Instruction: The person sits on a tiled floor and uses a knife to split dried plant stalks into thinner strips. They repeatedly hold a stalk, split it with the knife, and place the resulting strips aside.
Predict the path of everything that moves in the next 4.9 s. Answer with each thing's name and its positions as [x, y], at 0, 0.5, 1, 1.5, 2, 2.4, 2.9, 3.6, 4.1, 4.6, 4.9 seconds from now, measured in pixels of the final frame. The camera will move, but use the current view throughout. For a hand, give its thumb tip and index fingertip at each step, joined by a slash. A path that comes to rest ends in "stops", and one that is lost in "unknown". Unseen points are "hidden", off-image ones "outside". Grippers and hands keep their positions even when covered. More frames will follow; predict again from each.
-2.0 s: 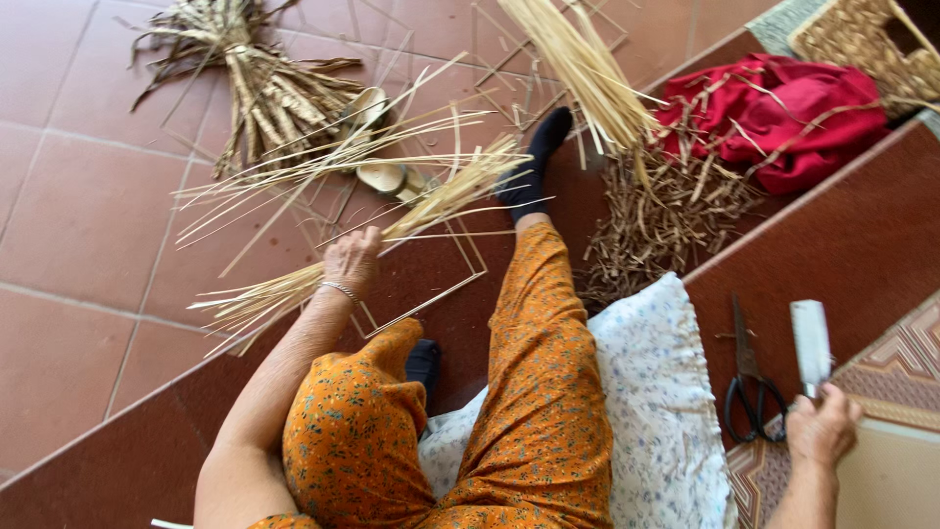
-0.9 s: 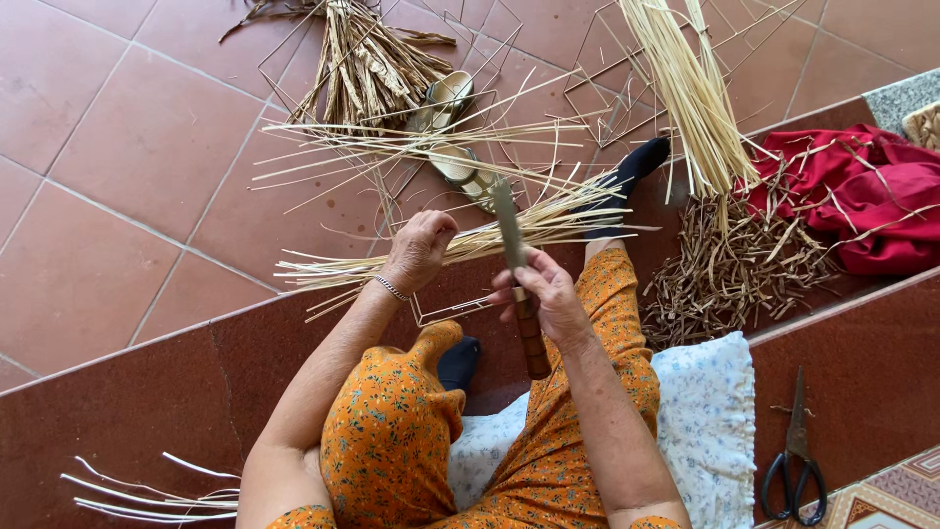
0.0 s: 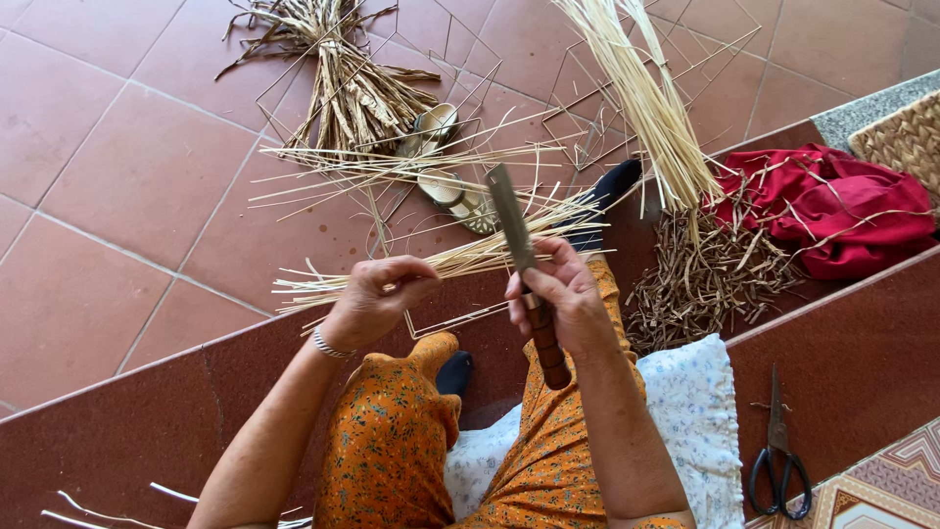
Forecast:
wooden-handled knife: [529, 279] [595, 264] [651, 248] [595, 280] [573, 271] [531, 245] [470, 219] [634, 261] [713, 330] [684, 424] [751, 430]
small bunch of thin split strips: [408, 166] [408, 166] [408, 166] [398, 174] [405, 175] [394, 158] [469, 202] [487, 226] [474, 191] [528, 195] [554, 222]
single pale stalk strip: [492, 264] [465, 263] [429, 234] hidden hidden hidden hidden hidden hidden hidden hidden
left hand: [432, 288]/[438, 281] [362, 297]/[368, 286] [333, 268]/[335, 260] [405, 180]/[408, 167] [397, 194]/[400, 177] [411, 170]/[404, 158] [429, 225]/[434, 214] [397, 248]/[407, 245] [431, 211]/[436, 206] [498, 210]/[501, 201] [524, 240]/[523, 234]
right hand: [531, 268]/[529, 248] [586, 247]/[586, 225] [663, 230]/[666, 211] [610, 267]/[611, 254] [587, 268]/[588, 257] [539, 247]/[527, 214] [483, 220]/[466, 197] [621, 215]/[596, 188] [701, 313]/[718, 288] [689, 392]/[725, 379] [596, 272]/[600, 242]

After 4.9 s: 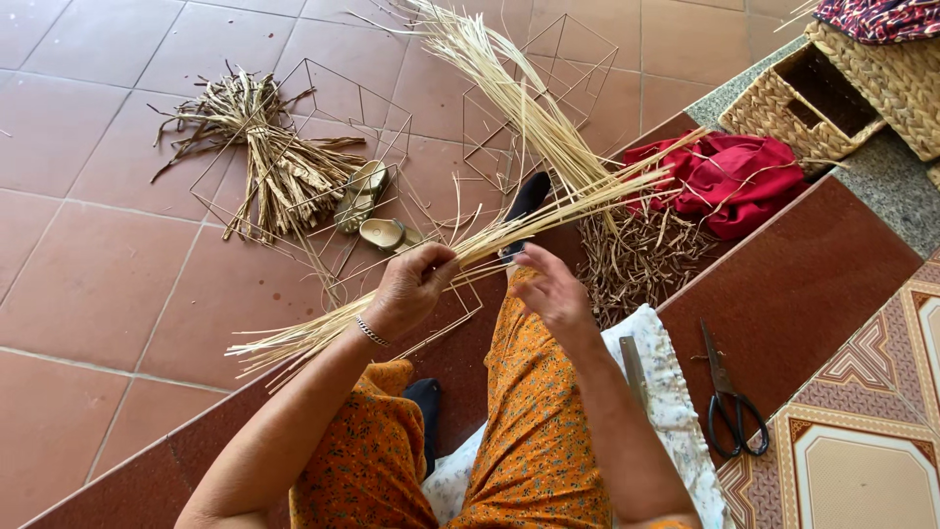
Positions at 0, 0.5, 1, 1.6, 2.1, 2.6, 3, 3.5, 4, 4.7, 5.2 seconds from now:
small bunch of thin split strips: [477, 247] [465, 240] [490, 262] [440, 281] [428, 283] [419, 283] [415, 284] [402, 291] [380, 285] [377, 209] [355, 216]
left hand: [457, 268]/[454, 263] [435, 259]/[434, 254] [443, 282]/[446, 270] [425, 289]/[430, 274] [428, 295]/[434, 273] [426, 292]/[429, 272] [427, 291]/[430, 273] [427, 294]/[430, 276] [440, 285]/[448, 275] [450, 237]/[460, 237] [400, 228]/[402, 224]
right hand: [526, 282]/[525, 256] [552, 268]/[554, 266] [537, 232]/[526, 218] [638, 221]/[617, 195] [646, 197]/[606, 172] [603, 221]/[604, 214] [577, 232]/[578, 226] [576, 233]/[574, 228] [479, 289]/[485, 248] [479, 267]/[481, 237] [610, 248]/[557, 239]

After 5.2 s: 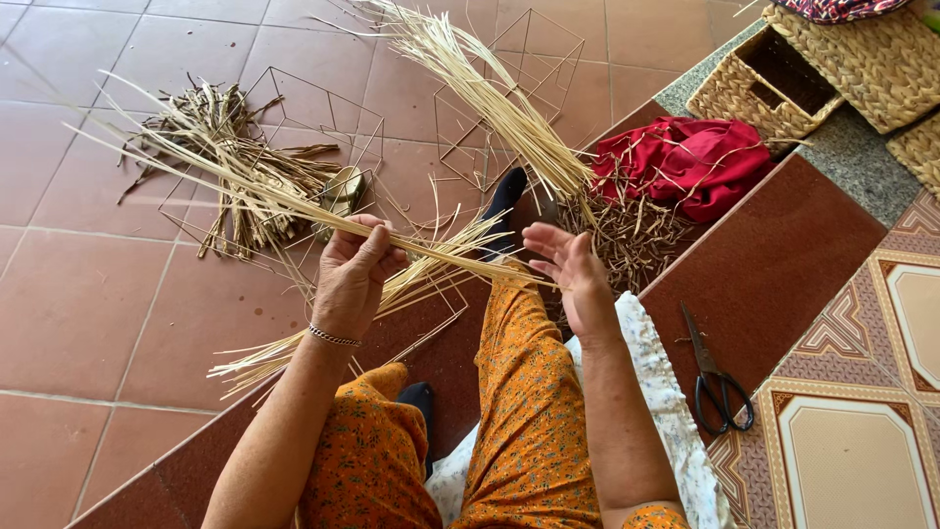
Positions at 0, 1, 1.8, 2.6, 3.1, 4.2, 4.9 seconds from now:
small bunch of thin split strips: [331, 219] [325, 223] [310, 224] [287, 209] [304, 215] [289, 206] [339, 194]
left hand: [378, 228]/[381, 225] [396, 238]/[400, 233] [394, 242]/[390, 235] [404, 250]/[406, 236] [400, 252]/[404, 234] [415, 255]/[421, 245] [437, 233]/[438, 237]
right hand: [588, 234]/[536, 230] [516, 277]/[516, 274] [528, 277]/[530, 271] [524, 275]/[523, 266] [534, 274]/[527, 262] [556, 251]/[519, 228] [495, 287]/[495, 281]

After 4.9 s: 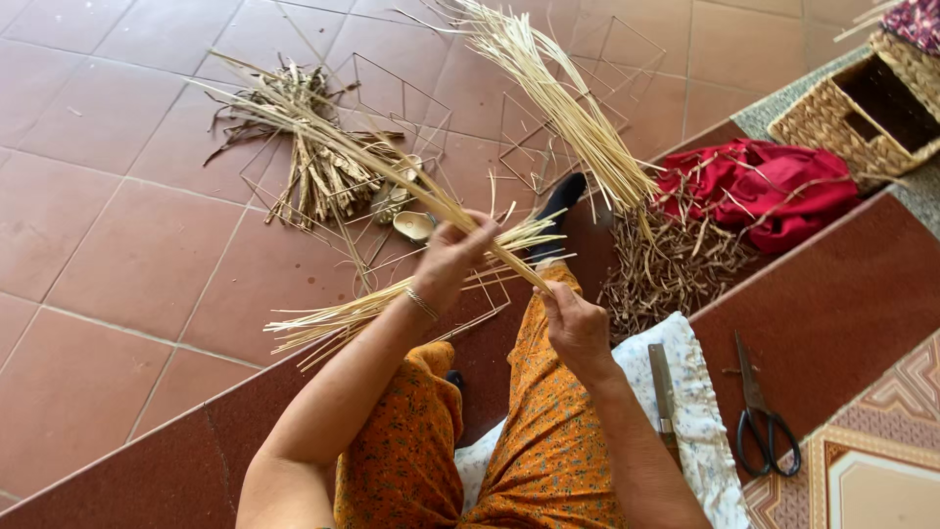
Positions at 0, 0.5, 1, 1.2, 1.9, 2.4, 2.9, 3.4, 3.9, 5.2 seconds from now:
black scissors: [755, 407] [755, 407] [755, 407] [755, 407] [755, 407] [755, 407] [728, 445] outside outside outside
small bunch of thin split strips: [404, 179] [480, 236] [645, 274] [687, 352] [633, 382] [642, 353] [698, 354] [677, 426] [676, 413] [697, 377]
left hand: [493, 229]/[493, 234] [452, 205]/[450, 207] [661, 254]/[657, 254] [666, 324]/[661, 303] [680, 404]/[679, 397] [699, 364]/[694, 370] [739, 360]/[758, 374] [690, 412]/[697, 419] [614, 381]/[632, 375] [412, 266]/[408, 263]
right hand: [542, 291]/[542, 285] [636, 350]/[635, 345] [783, 453]/[786, 451] [795, 503]/[798, 499] outside/[797, 523] [793, 511]/[807, 514] [714, 476]/[740, 470] outside outside [492, 301]/[487, 300]

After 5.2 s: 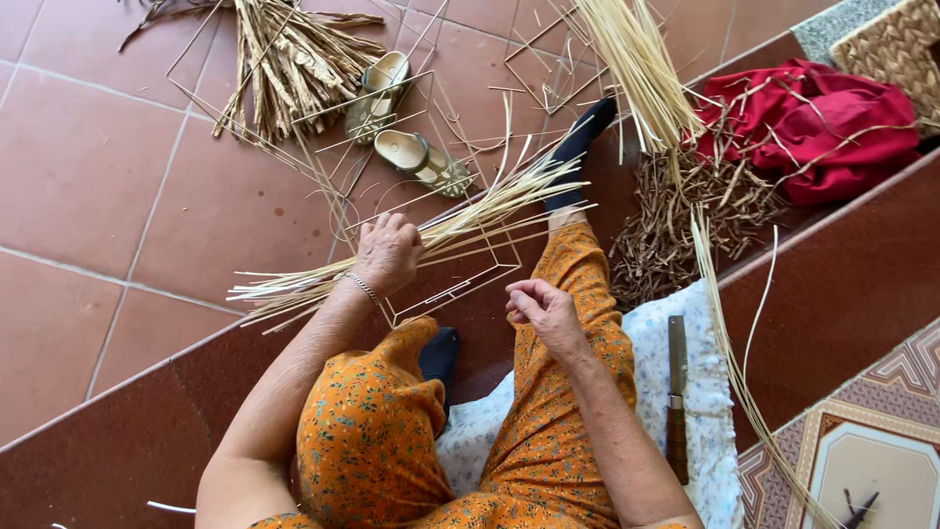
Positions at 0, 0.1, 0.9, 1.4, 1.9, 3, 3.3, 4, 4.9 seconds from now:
wooden-handled knife: [677, 400] [677, 400] [680, 404] [686, 402] [656, 387] [573, 356] [581, 352] [568, 352] [559, 373]
single pale stalk strip: hidden hidden [528, 160] [655, 155] [611, 152] [522, 148] [507, 136] [624, 226] [673, 241]
left hand: [420, 249]/[416, 246] [417, 242]/[412, 239] [429, 235]/[430, 229] [465, 261]/[468, 251] [477, 273]/[482, 264] [432, 215]/[437, 213] [427, 199]/[434, 193] [498, 285]/[504, 249] [474, 329]/[484, 322]
right hand: [515, 293]/[509, 290] [529, 292]/[522, 288] [677, 395]/[707, 388] [670, 392]/[692, 384] [666, 342]/[652, 348] [571, 316]/[563, 313] [579, 311]/[566, 301] [561, 309]/[551, 248] [543, 336]/[539, 301]

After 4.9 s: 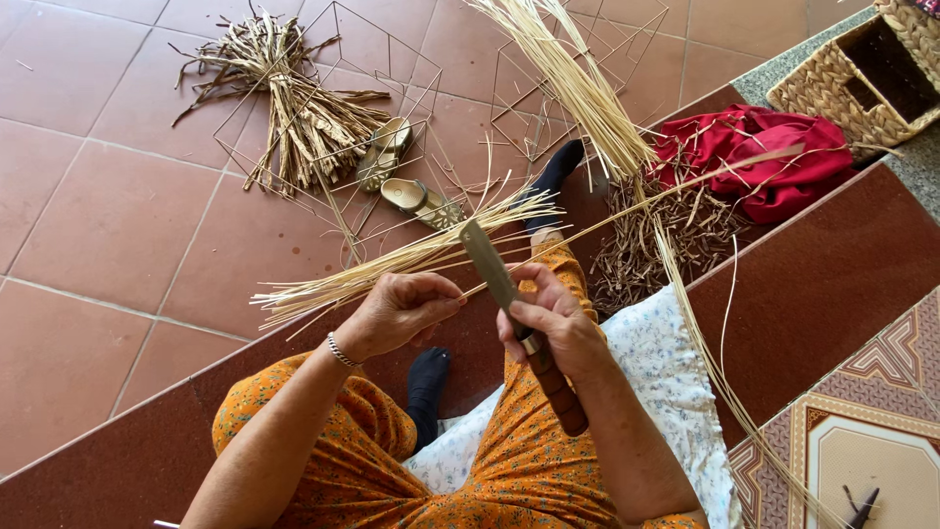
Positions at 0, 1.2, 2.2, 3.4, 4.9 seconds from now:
wooden-handled knife: [523, 328] [538, 311] [682, 288] [529, 323] [604, 306]
single pale stalk strip: [609, 220] [603, 238] [544, 260] [661, 194] [648, 246]
left hand: [455, 306]/[464, 302] [459, 292]/[459, 285] [378, 298]/[385, 288] [481, 289]/[485, 286] [367, 306]/[375, 299]
right hand: [511, 302]/[507, 278] [529, 283]/[531, 263] [684, 258]/[686, 243] [518, 297]/[511, 270] [602, 282]/[602, 260]

